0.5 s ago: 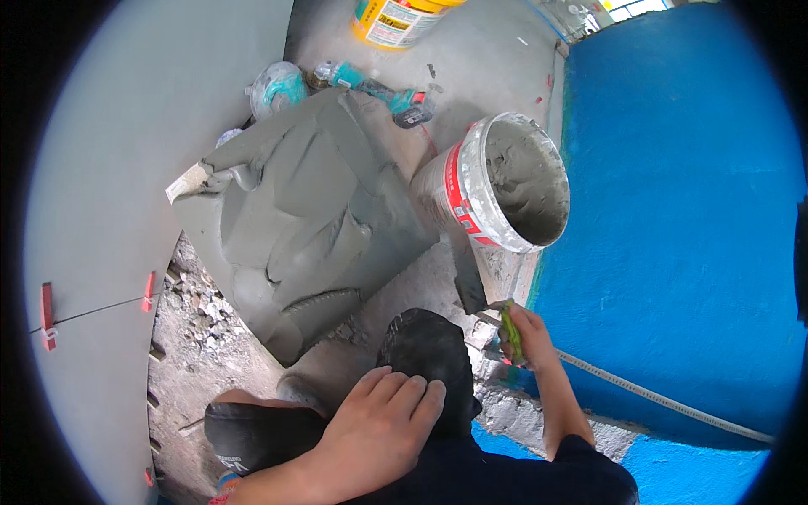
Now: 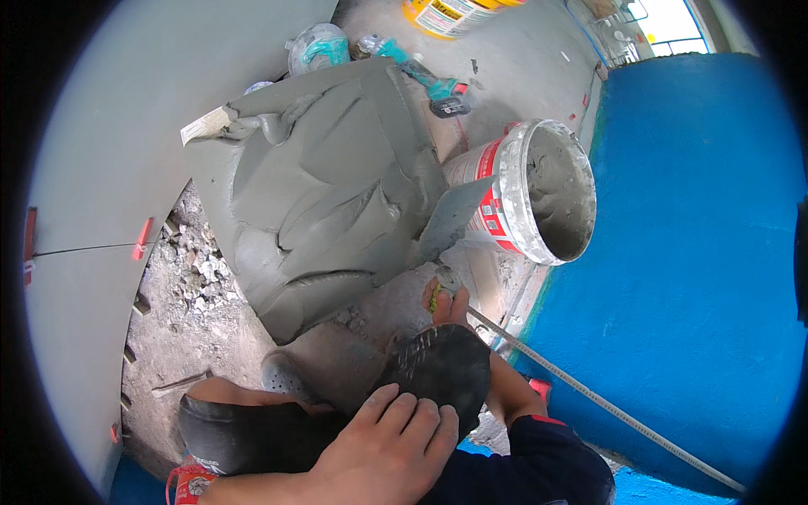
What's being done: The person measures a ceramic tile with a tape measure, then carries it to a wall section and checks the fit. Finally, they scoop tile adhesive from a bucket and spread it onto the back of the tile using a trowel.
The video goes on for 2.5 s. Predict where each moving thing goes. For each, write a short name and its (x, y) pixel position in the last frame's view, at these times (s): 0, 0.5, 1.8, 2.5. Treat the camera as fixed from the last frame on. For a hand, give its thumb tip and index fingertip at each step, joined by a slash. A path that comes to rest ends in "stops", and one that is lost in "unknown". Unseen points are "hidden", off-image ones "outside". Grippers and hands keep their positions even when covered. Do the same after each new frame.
trowel with green handle: (443, 235) (406, 272) (281, 184) (341, 57)
left hand: (432, 453)/(447, 410) (447, 451)/(462, 412) (448, 408)/(449, 378) (423, 398)/(424, 366)
right hand: (436, 291)/(431, 289) (414, 317)/(421, 304) (339, 195)/(369, 188) (366, 63)/(398, 54)

